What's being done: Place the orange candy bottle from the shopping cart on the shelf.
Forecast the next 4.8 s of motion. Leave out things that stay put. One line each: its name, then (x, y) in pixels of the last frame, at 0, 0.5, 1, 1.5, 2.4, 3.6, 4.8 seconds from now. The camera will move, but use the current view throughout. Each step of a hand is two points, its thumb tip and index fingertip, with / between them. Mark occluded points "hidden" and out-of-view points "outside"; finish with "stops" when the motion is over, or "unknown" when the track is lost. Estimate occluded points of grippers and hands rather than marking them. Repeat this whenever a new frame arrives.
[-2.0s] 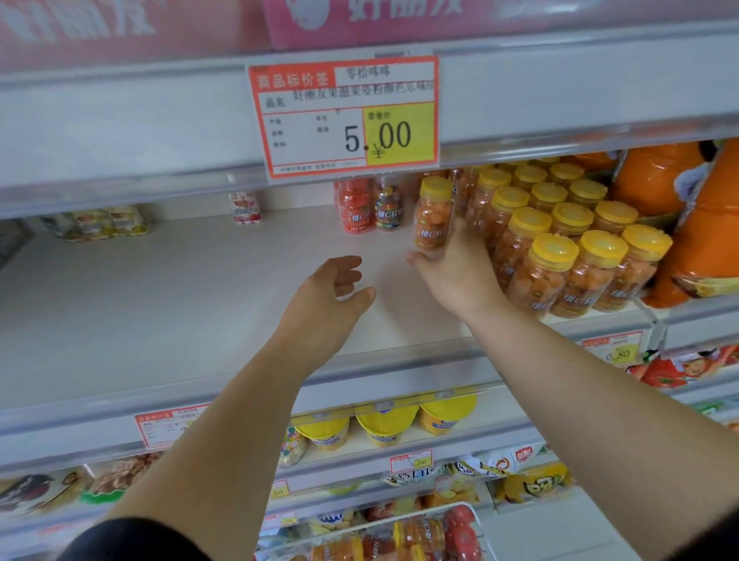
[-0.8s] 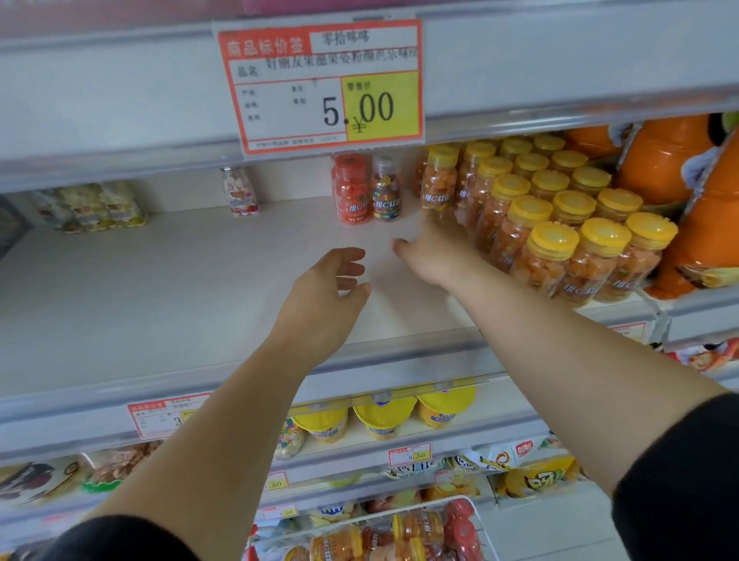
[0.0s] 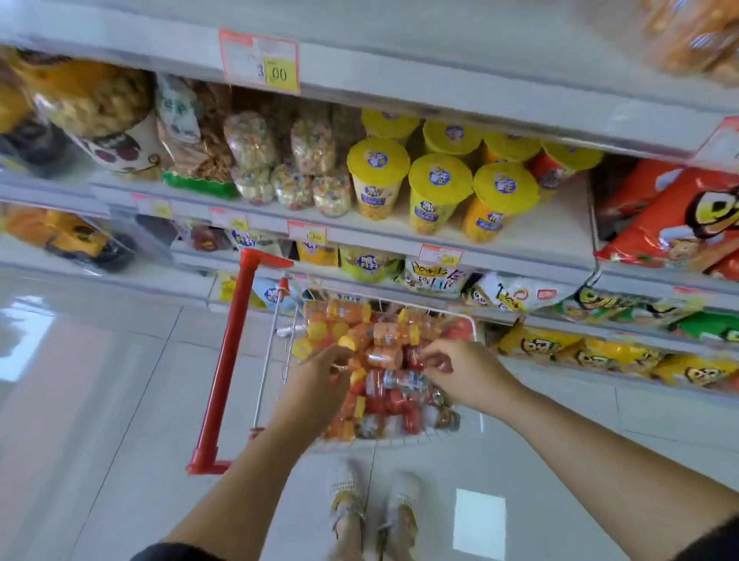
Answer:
orange candy bottle with yellow cap: (354, 339) (354, 339) (352, 340) (358, 335) outside outside outside
orange candy bottle with yellow cap: hidden (337, 430) (340, 428) (331, 402) (488, 92) (417, 12) outside
orange candy bottle with yellow cap: hidden (343, 406) (342, 401) (317, 372) (425, 32) outside outside
left hand: (347, 371)/(354, 356) (324, 438)/(350, 398) (329, 442)/(347, 389) (341, 419)/(308, 355) (526, 151)/outside (440, 75)/outside (492, 40)/outside
right hand: (423, 373)/(417, 362) (380, 424)/(380, 409) (364, 355)/(347, 332) (357, 342)/(356, 317) outside (540, 11)/(560, 17) outside

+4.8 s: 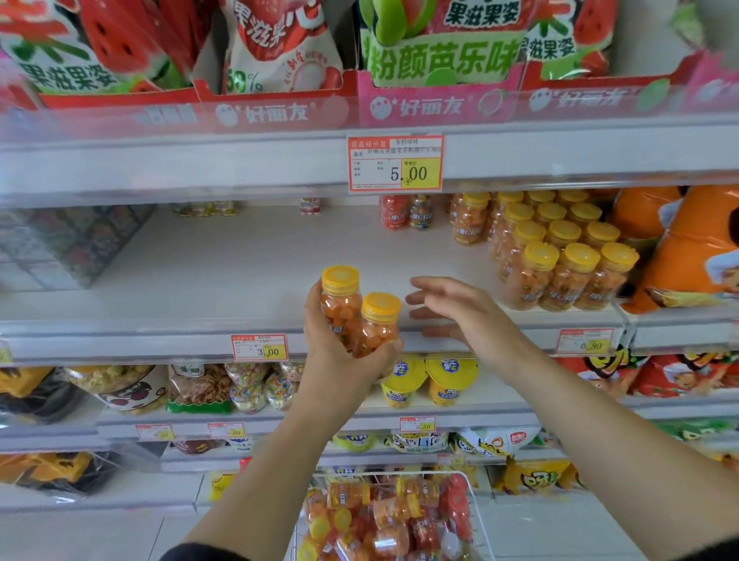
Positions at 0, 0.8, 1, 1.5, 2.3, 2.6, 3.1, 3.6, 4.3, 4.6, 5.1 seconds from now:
orange candy bottle with yellow cap: (376, 326) (437, 258) (448, 257) (450, 250) (480, 230) (481, 223) (481, 223) (481, 223) (481, 223) (481, 223) hidden
orange candy bottle with yellow cap: (339, 303) (314, 282) (309, 285) (325, 290) (343, 281) (434, 258) (477, 262) (472, 268) (482, 255) (487, 242) (487, 242)
left hand: (403, 347)/(337, 278) (340, 306)/(315, 276) (335, 309)/(310, 279) (343, 312)/(322, 273) (360, 301)/(336, 258) (442, 283)/(427, 242) (486, 293)/(466, 253) (483, 297)/(462, 254) (487, 278)/(463, 245) (453, 287)/(450, 253) (329, 504)/(334, 487)
right hand: (418, 301)/(407, 287) (418, 257)/(424, 249) (435, 252)/(452, 242) (412, 298)/(412, 277) (455, 271)/(447, 259) (510, 332)/(501, 314) (558, 359)/(536, 325) (547, 363)/(532, 328) (546, 365)/(533, 327) (527, 382)/(510, 357) (427, 514)/(422, 506)

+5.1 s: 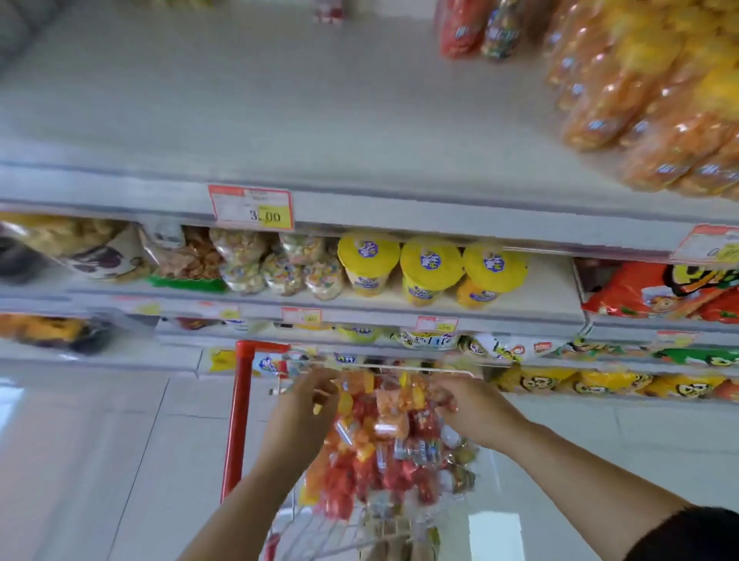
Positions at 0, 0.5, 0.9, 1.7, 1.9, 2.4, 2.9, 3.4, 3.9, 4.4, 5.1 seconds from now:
orange candy bottle with yellow cap: (400, 399) (399, 400) (411, 399) (678, 159) (654, 115) (618, 132) (629, 122) stops
orange candy bottle with yellow cap: hidden hidden (336, 426) (531, 206) (543, 185) (529, 167) (517, 177) (609, 172) outside outside (573, 130)
left hand: (335, 398)/(342, 381) (333, 450)/(360, 414) (352, 442)/(357, 416) (554, 252)/(506, 189) (564, 237)/(520, 177) (557, 215)/(501, 153) (538, 221)/(490, 159) (625, 234)/(558, 156) outside outside (565, 182)/(530, 126)
right hand: (439, 414)/(434, 406) (404, 411)/(412, 389) (412, 407)/(418, 391) (677, 159)/(703, 96) (639, 112)/(681, 53) (609, 120)/(646, 79) (573, 220)/(574, 184) (666, 193)/(625, 158) outside outside (672, 220)/(654, 182)

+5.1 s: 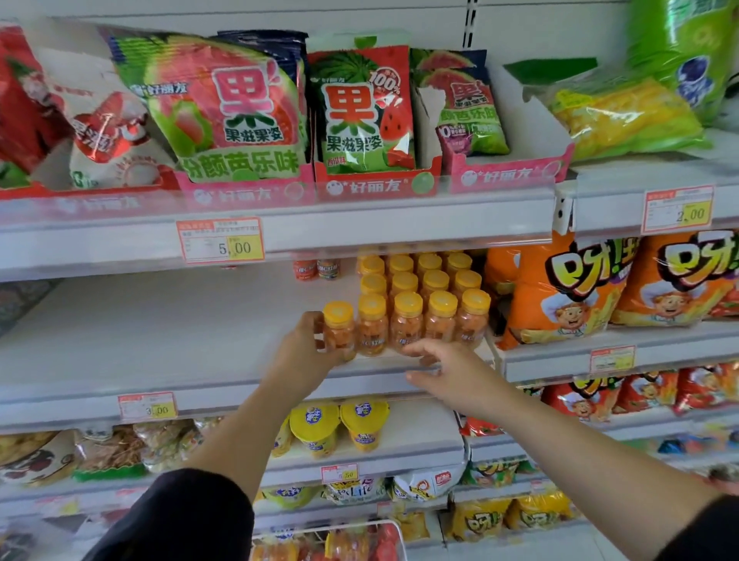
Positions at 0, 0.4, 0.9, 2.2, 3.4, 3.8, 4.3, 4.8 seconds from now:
orange candy bottle with yellow cap: outside outside outside outside (376, 450) (388, 395) (387, 373) (313, 298)
orange candy bottle with yellow cap: hidden hidden hidden outside (225, 545) (237, 420) (229, 382) (223, 317)
left hand: (353, 356)/(332, 324) (349, 350)/(330, 320) (274, 434)/(280, 414) outside (270, 455)/(278, 442) (273, 371)/(287, 366) (259, 330)/(298, 345) (278, 322)/(273, 297)
right hand: (403, 374)/(400, 349) (404, 380)/(401, 359) (362, 445)/(353, 430) outside (388, 456)/(376, 444) (390, 407)/(382, 398) (382, 364)/(380, 365) (310, 310)/(333, 275)

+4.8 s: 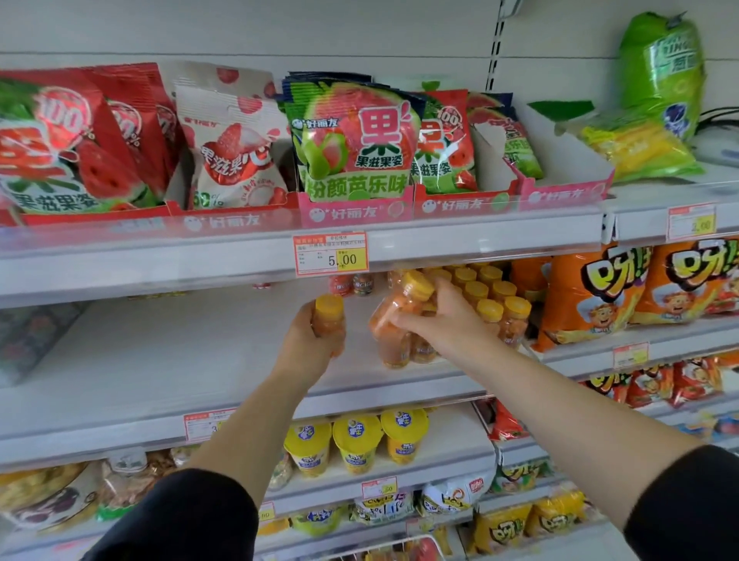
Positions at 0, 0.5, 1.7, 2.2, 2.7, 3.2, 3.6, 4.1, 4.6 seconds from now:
orange candy bottle with yellow cap: (400, 305) (374, 297) (362, 319) (373, 310) (389, 290) (392, 274) stops
orange candy bottle with yellow cap: (328, 324) (312, 339) (323, 345) (323, 345) (323, 345) (323, 345) (316, 343) (347, 310) (354, 298)
left hand: (338, 334)/(331, 310) (335, 350)/(320, 323) (359, 299)/(374, 301) (375, 299)/(375, 298) (398, 296)/(395, 291) (324, 317)/(306, 298) (336, 340)/(323, 319) (367, 327)/(357, 302) (369, 316)/(357, 293)
right hand: (388, 317)/(401, 286) (363, 305)/(375, 297) (397, 325)/(392, 304) (399, 322)/(397, 299) (412, 324)/(407, 305) (394, 353)/(386, 344) (391, 376)/(382, 368) stops

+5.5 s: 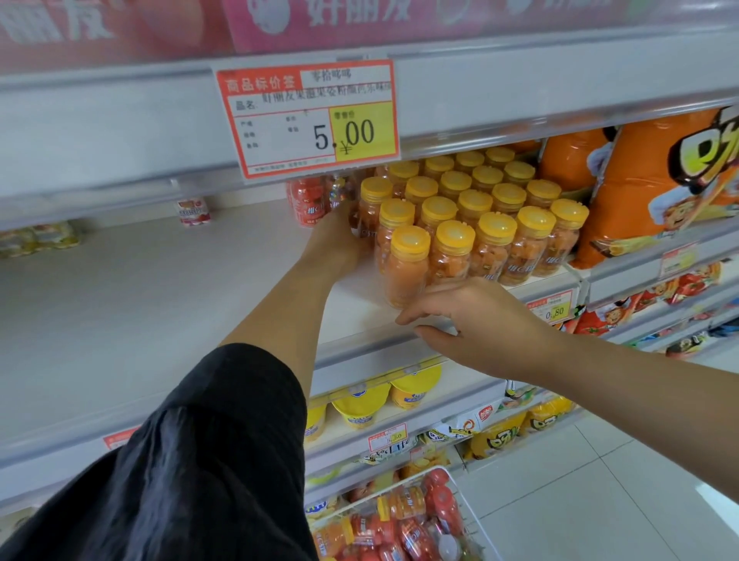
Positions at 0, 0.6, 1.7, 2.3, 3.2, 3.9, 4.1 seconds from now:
multicolored candy bottle with gray cap: (337, 190) (337, 190) (337, 208) (344, 273) (375, 318) hidden hidden
left hand: (376, 240)/(370, 214) (347, 210)/(351, 200) (333, 182)/(339, 160) (349, 244)/(347, 207) (363, 281)/(343, 234) outside outside
right hand: (418, 329)/(398, 324) (419, 327)/(397, 322) (419, 328)/(397, 322) (421, 330)/(401, 322) (428, 355)/(408, 347) outside/(405, 543) (410, 531)/(400, 486)

